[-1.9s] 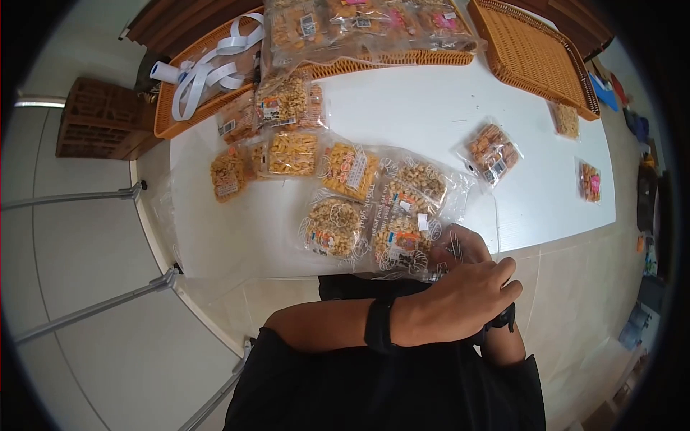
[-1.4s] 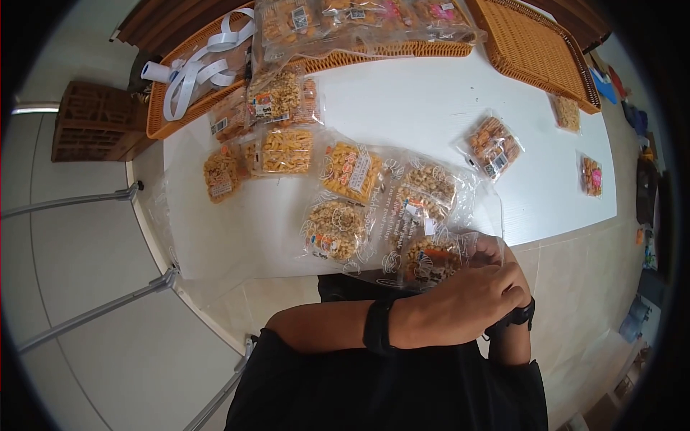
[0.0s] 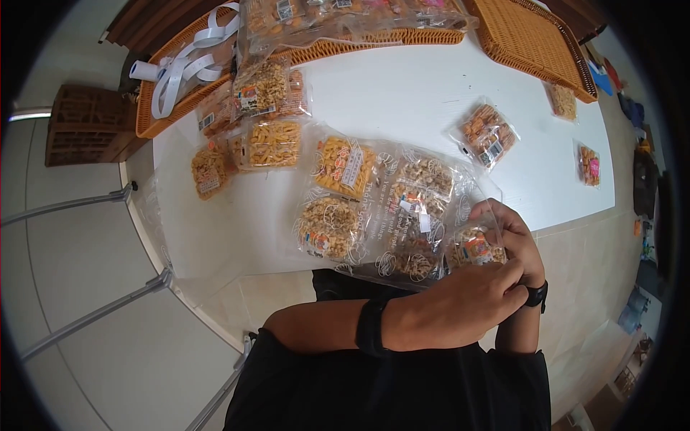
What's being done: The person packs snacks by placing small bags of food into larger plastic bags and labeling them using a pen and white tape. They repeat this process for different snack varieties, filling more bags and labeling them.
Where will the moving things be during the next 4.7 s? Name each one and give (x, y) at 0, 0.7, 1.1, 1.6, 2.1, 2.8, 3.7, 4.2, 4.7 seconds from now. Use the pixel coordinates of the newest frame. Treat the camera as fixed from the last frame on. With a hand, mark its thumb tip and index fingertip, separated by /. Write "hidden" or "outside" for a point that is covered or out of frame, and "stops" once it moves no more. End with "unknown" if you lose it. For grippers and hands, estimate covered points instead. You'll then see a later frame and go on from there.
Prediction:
small puffed grain packet with colorful label: (474, 247) (425, 254) (404, 241) (405, 245) (395, 242) stops
left hand: (498, 306)/(502, 298) (497, 301)/(508, 292) (495, 302)/(505, 292) (498, 306)/(509, 293) (495, 297)/(508, 285) (493, 291)/(507, 281) (488, 302)/(496, 292) (486, 306)/(499, 295) (483, 307)/(497, 298)
right hand: (489, 241)/(472, 218) (443, 249)/(449, 226) (424, 242)/(440, 215) (437, 245)/(447, 246) (424, 242)/(442, 239) (428, 239)/(439, 226) (424, 235)/(442, 239) stops

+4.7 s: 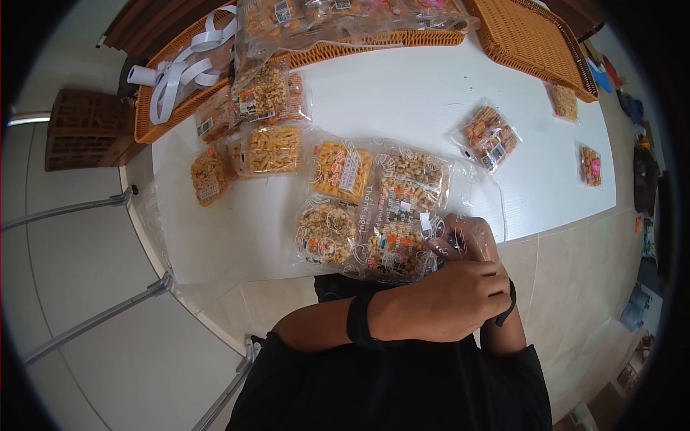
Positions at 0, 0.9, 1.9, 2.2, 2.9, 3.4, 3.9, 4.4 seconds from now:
large clear printed bag of snack packets: (390, 211) (390, 211) (394, 207) (393, 203) (413, 193) (400, 194) (381, 206) (383, 204)
small puffed grain packet with colorful label: (397, 248) (397, 246) (400, 244) (405, 243) (424, 229) (411, 229) (391, 241) (391, 239)
left hand: (486, 313)/(500, 303) (485, 316)/(495, 307) (332, 293)/(336, 287) (339, 284)/(340, 267) (264, 276)/(229, 246) (167, 208)/(163, 176) (239, 67)/(241, 64) (228, 69)/(229, 69)
right hand: (425, 244)/(447, 243) (426, 243)/(448, 243) (426, 238)/(447, 247) (434, 239)/(451, 244) (520, 208)/(504, 218) (527, 206)/(516, 220) (507, 214)/(503, 221) (502, 217)/(500, 222)

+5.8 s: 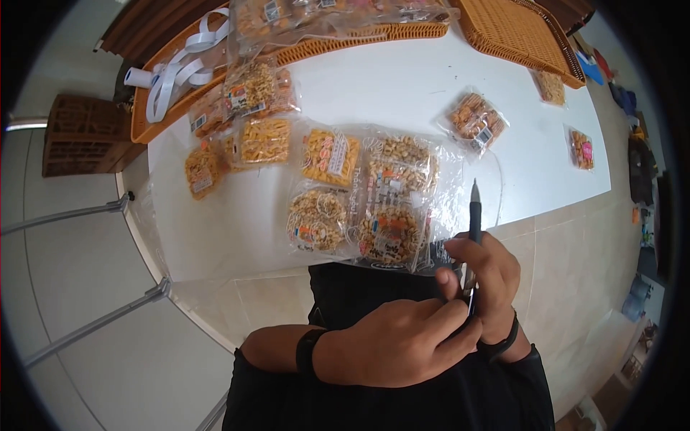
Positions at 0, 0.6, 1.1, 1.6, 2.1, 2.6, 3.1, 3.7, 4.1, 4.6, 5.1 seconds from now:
black pen: (473, 246) (463, 216) (477, 207) (466, 197) (461, 202) (451, 193) (460, 202) (444, 178) (434, 174) (444, 177) (469, 180)
left hand: (468, 347)/(480, 321) (455, 325)/(474, 312) (415, 260)/(414, 198) (417, 258)/(410, 190) (419, 257)/(420, 196) (418, 257)/(427, 208) (418, 257)/(430, 207) (420, 253)/(426, 208) (417, 253)/(423, 205) (416, 255)/(425, 203) (417, 256)/(434, 202)
right hand: (434, 269)/(450, 245) (425, 277)/(437, 227) (460, 217)/(455, 189) (443, 201)/(445, 190) (438, 205)/(436, 189) (452, 200)/(435, 184) (450, 212)/(448, 195) (422, 197)/(426, 186) (421, 200)/(422, 187) (419, 199)/(424, 188) (443, 190)/(454, 179)

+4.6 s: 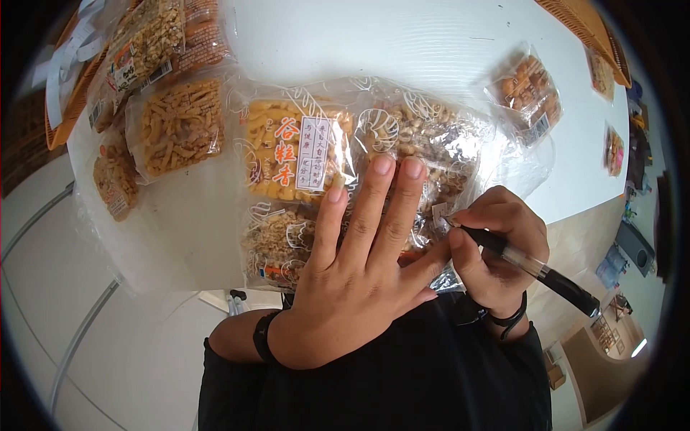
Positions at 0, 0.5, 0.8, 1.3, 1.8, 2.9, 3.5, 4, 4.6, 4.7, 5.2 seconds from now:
large clear printed bag of snack packets: (367, 189) (367, 189) (367, 189) (367, 189) (367, 189) (367, 189) (367, 189) (367, 189) (380, 205) (381, 220) (529, 275)
small puffed grain packet with colorful label: (403, 246) (403, 246) (403, 246) (403, 246) (403, 246) (403, 246) (403, 246) (403, 246) (402, 259) (402, 273) (504, 342)
black pen: (523, 262) (551, 270) (570, 280) (488, 369) (257, 391) (98, 27) (98, 32) stops
left hand: (426, 285)/(453, 225) (430, 293)/(469, 231) (430, 333)/(492, 306) (426, 430)/(449, 427) (269, 421)/(273, 413) (74, 49)/(82, 30) unknown
right hand: (451, 231)/(464, 219) (496, 238)/(514, 220) (577, 248)/(569, 212) (466, 370)/(476, 379) (445, 340)/(520, 402) (541, 195)/(549, 182) (552, 287)/(556, 231) (560, 226)/(543, 183) (468, 246)/(474, 238) (471, 257)/(480, 259) (580, 322)/(579, 318)

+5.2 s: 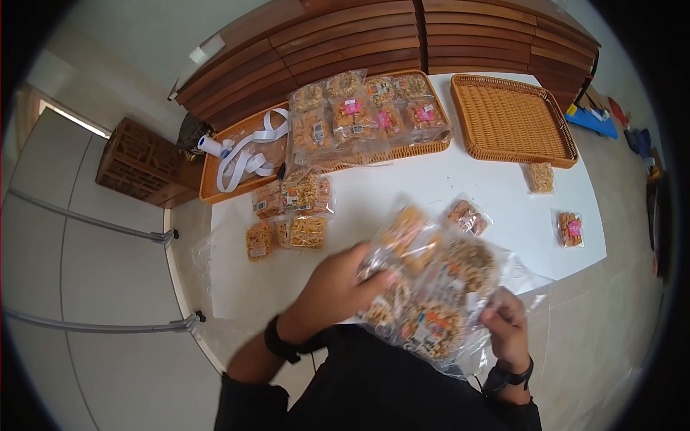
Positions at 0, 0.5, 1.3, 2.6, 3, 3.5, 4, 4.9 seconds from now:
large clear printed bag of snack packets: (431, 286) (429, 88) (412, 104) stops
small puffed grain packet with colorful label: (431, 328) (410, 87) (394, 106) hidden hidden hidden hidden hidden
empty clear printed plastic bag: hidden hidden hidden (229, 292) (252, 289) (250, 283) (235, 284) (149, 301)
left hand: (391, 273)/(386, 253) (416, 50)/(411, 52) (402, 76)/(393, 55) (233, 338)/(227, 340) (267, 331)/(261, 333) (259, 319)/(256, 319) (223, 322)/(225, 324) (110, 327)/(116, 327)
right hand: (482, 310)/(485, 311) (456, 103)/(454, 111) (427, 164)/(421, 167) (379, 305)/(379, 306) stops

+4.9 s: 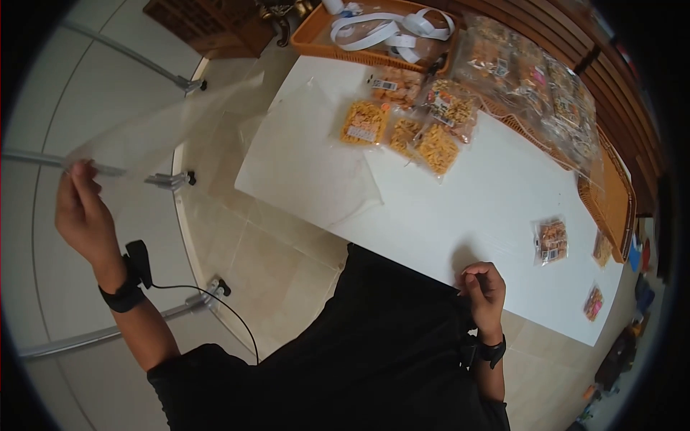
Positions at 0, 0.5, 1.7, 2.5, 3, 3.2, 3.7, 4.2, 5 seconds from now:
empty clear printed plastic bag: (162, 135) (436, 263) (129, 163) (212, 143) (482, 255) (475, 243) (469, 233) (477, 239) (507, 239)
pair of yellow stick snack packets: (428, 144) (428, 144) (414, 138) (429, 194) (491, 265) (506, 284) (548, 324) (531, 316) (523, 304)
left hand: (79, 165)/(90, 166) (456, 327)/(476, 311) (108, 256)/(97, 232) (140, 219)/(134, 208) (486, 353)/(515, 330) (483, 321)/(503, 298) (522, 286)/(532, 268) (511, 285)/(521, 270) (520, 289)/(540, 265)
right hand: (468, 274)/(466, 273) (476, 319)/(480, 277) (418, 161)/(429, 127) (450, 207)/(453, 194) (493, 280)/(508, 262) (501, 300)/(522, 289) (536, 336)/(555, 314) (545, 337)/(523, 301) (510, 320)/(539, 313)

